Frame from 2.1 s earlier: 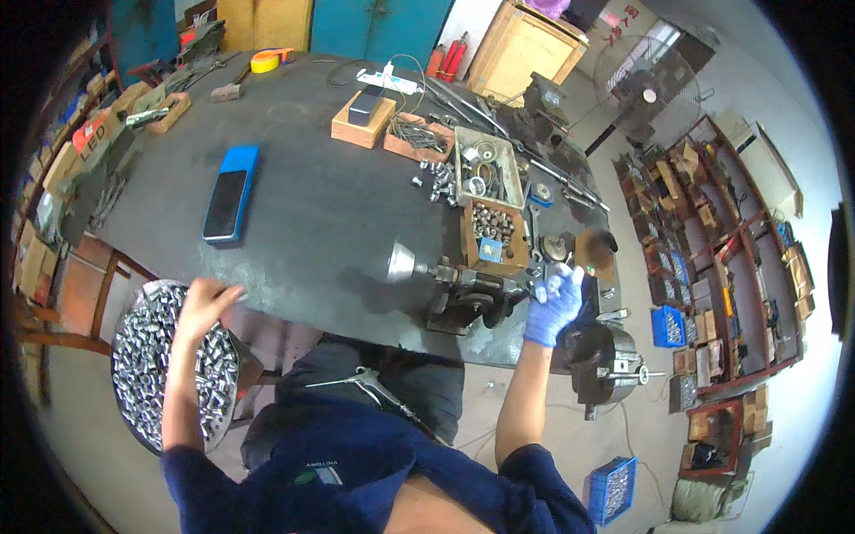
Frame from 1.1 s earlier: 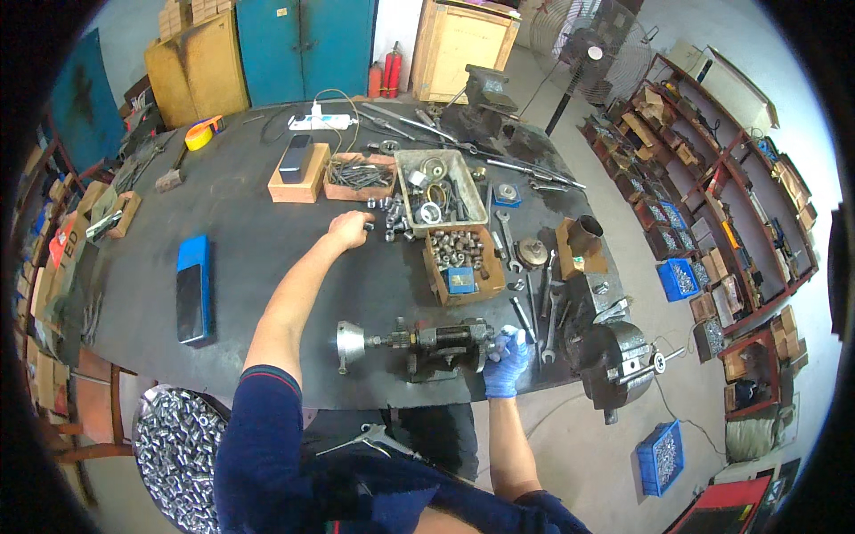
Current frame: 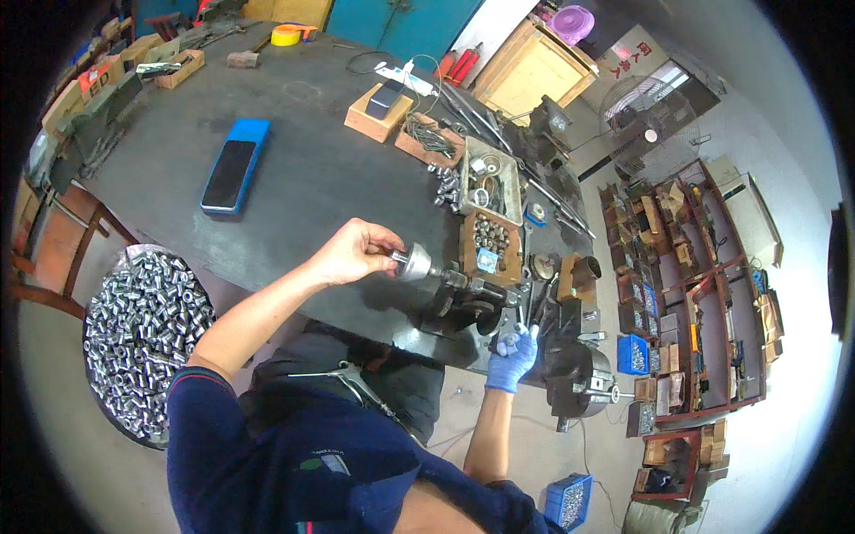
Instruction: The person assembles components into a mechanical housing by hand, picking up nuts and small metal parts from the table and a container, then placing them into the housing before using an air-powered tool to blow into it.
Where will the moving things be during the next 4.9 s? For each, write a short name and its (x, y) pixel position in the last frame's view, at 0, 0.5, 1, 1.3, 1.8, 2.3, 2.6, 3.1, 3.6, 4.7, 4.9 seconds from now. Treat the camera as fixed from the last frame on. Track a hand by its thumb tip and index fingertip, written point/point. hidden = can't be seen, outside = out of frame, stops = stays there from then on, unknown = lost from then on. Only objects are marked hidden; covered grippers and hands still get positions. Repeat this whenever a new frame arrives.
tapping machine crank handle: (508, 336) (523, 292) (505, 304) (512, 287) (500, 324) (526, 330) (527, 329) (532, 315) (533, 306) (509, 345) (499, 347)
left hand: (394, 264)/(403, 253) (397, 255)/(398, 257) (403, 242)/(397, 247) (402, 243)/(396, 245) (400, 248)/(394, 246) (401, 245)/(396, 246) (402, 243)/(397, 244) (403, 245)/(397, 247) (404, 247)/(399, 250) (404, 241)/(404, 247) (400, 241)/(401, 247)
right hand: (541, 328)/(523, 328) (562, 269)/(543, 272) (518, 283)/(509, 285) (537, 264)/(525, 270) (526, 307)/(512, 309) (569, 307)/(549, 308) (570, 305)/(554, 307) (577, 289)/(559, 291) (572, 282)/(558, 285) (543, 324)/(533, 323) (532, 320)/(520, 329)

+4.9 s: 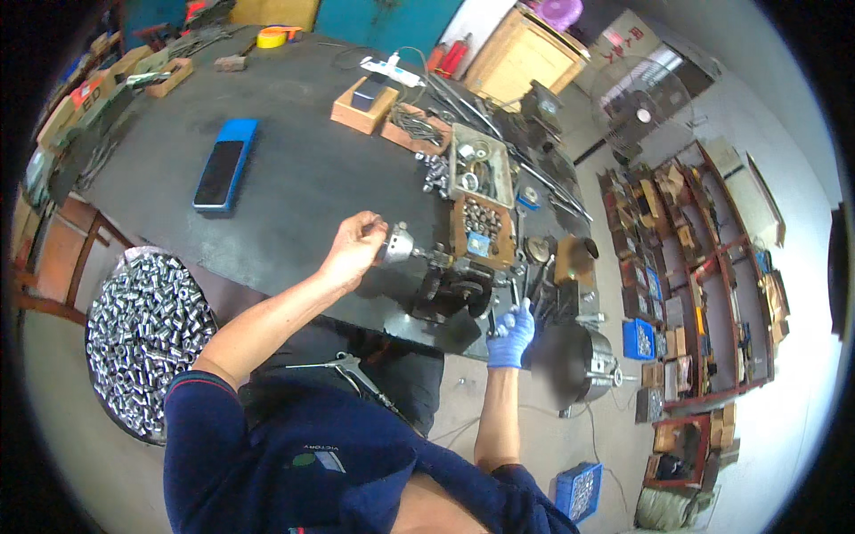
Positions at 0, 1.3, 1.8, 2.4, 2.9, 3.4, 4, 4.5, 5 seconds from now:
metal air blow gun: (347, 366) (347, 366) (347, 364) (401, 365) (398, 369) (445, 349) (473, 183) (480, 222) (478, 217)
small steel nut: (378, 252) (318, 312) (299, 313) (303, 340) (310, 341) (314, 344) (295, 325) (271, 313) (290, 324)
left hand: (389, 224)/(390, 230) (311, 303)/(324, 300) (288, 314)/(302, 308) (305, 347)/(303, 335) (303, 330)/(311, 343) (315, 347)/(314, 346) (293, 331)/(293, 325) (272, 318)/(273, 318) (292, 332)/(291, 326)
right hand: (530, 302)/(518, 311) (408, 376)/(413, 369) (354, 380)/(354, 381) (388, 382)/(388, 377) (382, 385)/(387, 379) (431, 366)/(433, 357) (473, 200)/(483, 207) (484, 239)/(489, 241) (475, 236)/(481, 238)

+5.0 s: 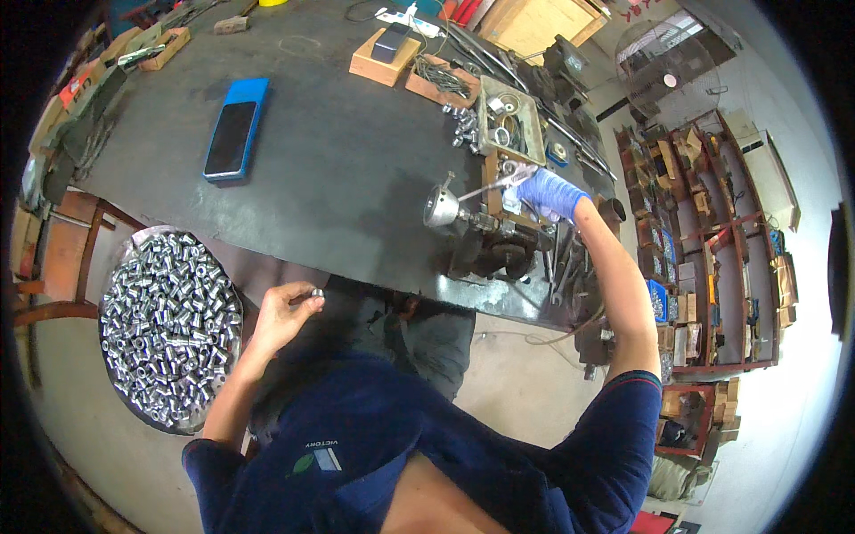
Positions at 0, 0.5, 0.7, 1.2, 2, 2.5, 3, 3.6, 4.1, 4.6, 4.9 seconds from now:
metal air blow gun: (516, 178) (535, 283) (477, 323) (452, 324) (375, 328) stops
small steel nut: (317, 294) (351, 302) (356, 307) (344, 311) (387, 220) (422, 203) stops
tapping machine crank handle: (522, 280) (522, 280) (522, 280) (522, 280) (522, 280) (525, 284) (530, 286) (531, 284) (542, 291) (538, 240) (527, 277)
left hand: (320, 302)/(318, 295) (347, 298)/(353, 304) (361, 320)/(355, 317) (344, 304)/(341, 317) (386, 231)/(387, 214) (423, 204)/(426, 202) (424, 205)/(425, 199) (421, 199)/(420, 205) (420, 211)/(430, 198) stops
right hand: (511, 196)/(516, 198) (531, 299)/(526, 275) (465, 340)/(471, 325) (441, 342)/(445, 330) (422, 344)/(420, 334) (558, 272)/(544, 271) (571, 270)/(553, 272) (566, 263)/(547, 266) (583, 269)/(563, 275) (568, 216)/(551, 222) (554, 255)/(541, 257)

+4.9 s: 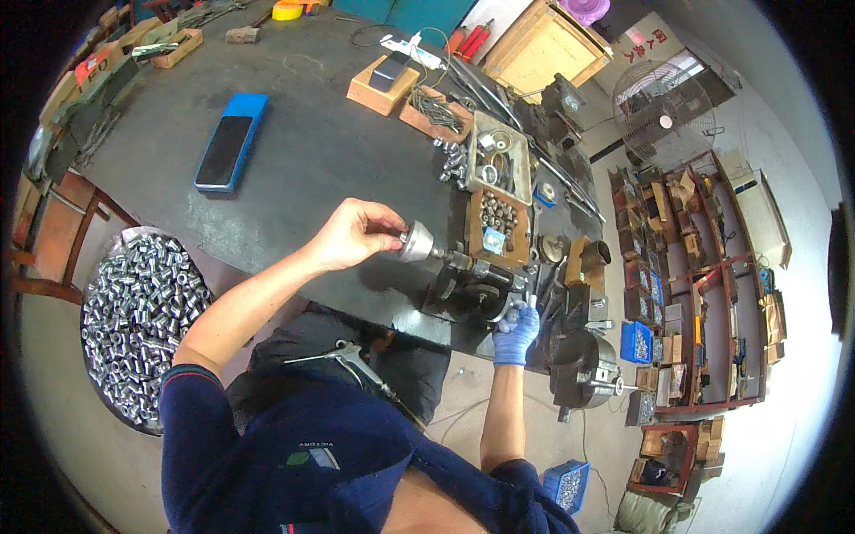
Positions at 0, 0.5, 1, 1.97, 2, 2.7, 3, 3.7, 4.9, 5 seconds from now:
bunch of steel nuts: (453, 163) (453, 163) (453, 163) (453, 163) (453, 163) (452, 168) (450, 168) (450, 181) (423, 209) (415, 206)
tapping machine crank handle: (505, 318) (527, 275) (507, 314) (506, 312) (509, 312) (512, 315) (513, 314) (512, 314) stops
left hand: (398, 243)/(407, 230) (408, 222)/(398, 241) (406, 222)/(401, 235) (297, 204)/(293, 184) (327, 198)/(324, 177) (458, 177)/(466, 150) (457, 177)/(461, 154) (459, 195)/(462, 167) (427, 217)/(429, 202) (434, 185)/(429, 175)
right hand: (535, 298)/(521, 299) (558, 248)/(547, 254) (537, 301)/(526, 297) (533, 304)/(520, 306) (532, 305)/(519, 307) (526, 320)/(513, 317) stops

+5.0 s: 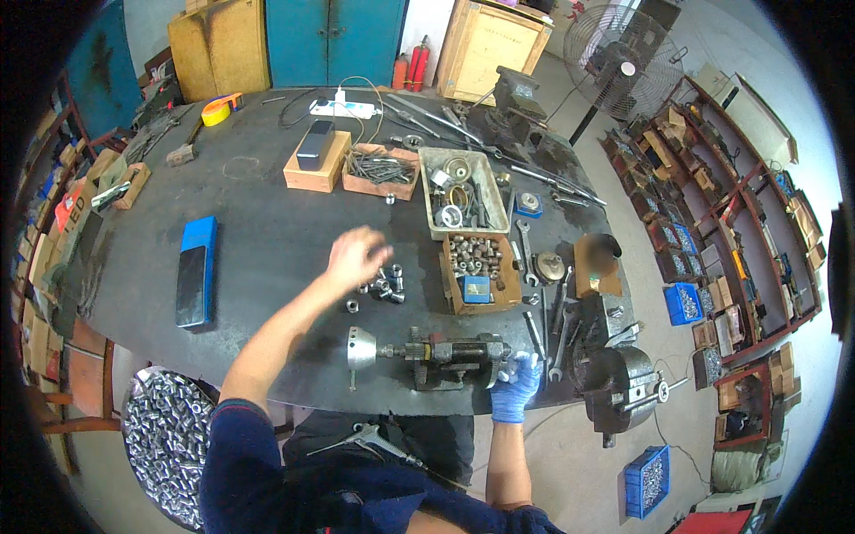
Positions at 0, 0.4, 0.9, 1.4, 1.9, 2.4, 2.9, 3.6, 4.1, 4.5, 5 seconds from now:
small steel nut: hidden hidden (375, 258) (321, 281) (344, 341) (350, 340) stops
tapping machine crank handle: (505, 370) (504, 369) (504, 369) (505, 362) (512, 372) (515, 372) (524, 374) (522, 376) (529, 374) (529, 315) (514, 359)
silver conical chuck: (361, 347) (361, 347) (361, 347) (361, 347) (361, 347) (361, 347) (362, 346) (359, 349) (347, 363) (371, 342) (375, 333)
left hand: (388, 253)/(381, 243) (397, 202)/(381, 196) (388, 263)/(379, 258) (323, 290)/(328, 281) (337, 338)/(341, 332) (343, 340)/(352, 331) (350, 340)/(357, 329) (349, 343)/(357, 333) (346, 347)/(355, 333) stops
right hand: (537, 355)/(520, 356) (537, 357)/(520, 357) (535, 355)/(521, 356) (538, 349)/(524, 353) (547, 349)/(529, 355) (548, 348)/(532, 356) (551, 348)/(538, 359) (557, 344)/(540, 355) (578, 337)/(552, 351) (569, 272)/(550, 287) (542, 332)/(528, 343)

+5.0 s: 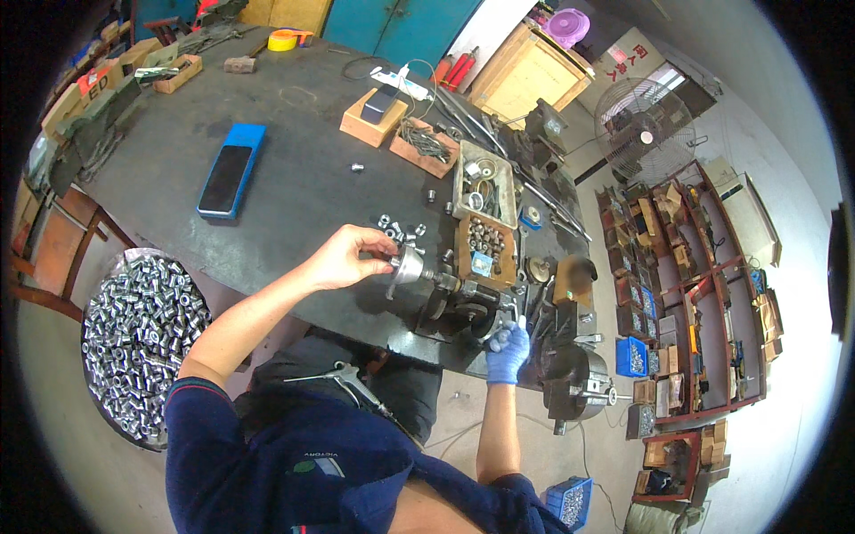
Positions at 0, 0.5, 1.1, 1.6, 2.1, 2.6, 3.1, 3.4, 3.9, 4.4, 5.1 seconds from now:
small steel nut: (395, 262) (392, 265) (391, 263) (354, 262) hidden hidden hidden hidden hidden hidden hidden
small steel nut: (357, 167) (357, 167) (357, 167) (357, 167) (357, 167) (357, 167) (353, 173) (384, 250) (393, 260) stops
tapping machine crank handle: (497, 335) (502, 343) (524, 314) (506, 299) (518, 349) (494, 335) (491, 335) (491, 338) (502, 350) (510, 299) (496, 344)
left hand: (389, 272)/(396, 255) (391, 263)/(391, 261) (397, 248)/(383, 271) (350, 248)/(340, 265) (128, 318)/(115, 317) (334, 182)/(338, 171) (343, 184)/(342, 179) (371, 253)/(376, 247) (388, 268)/(397, 257) (391, 268)/(397, 255) (391, 255)/(387, 266)
right hand: (526, 318)/(513, 323) (531, 324)/(518, 328) (569, 303)/(553, 304) (528, 277)/(522, 284) (559, 336)/(540, 336) (522, 325)/(508, 327) (519, 328)/(505, 329) (523, 327)/(509, 328) (542, 334)/(523, 337) (545, 279)/(529, 283) (525, 327)/(512, 330)

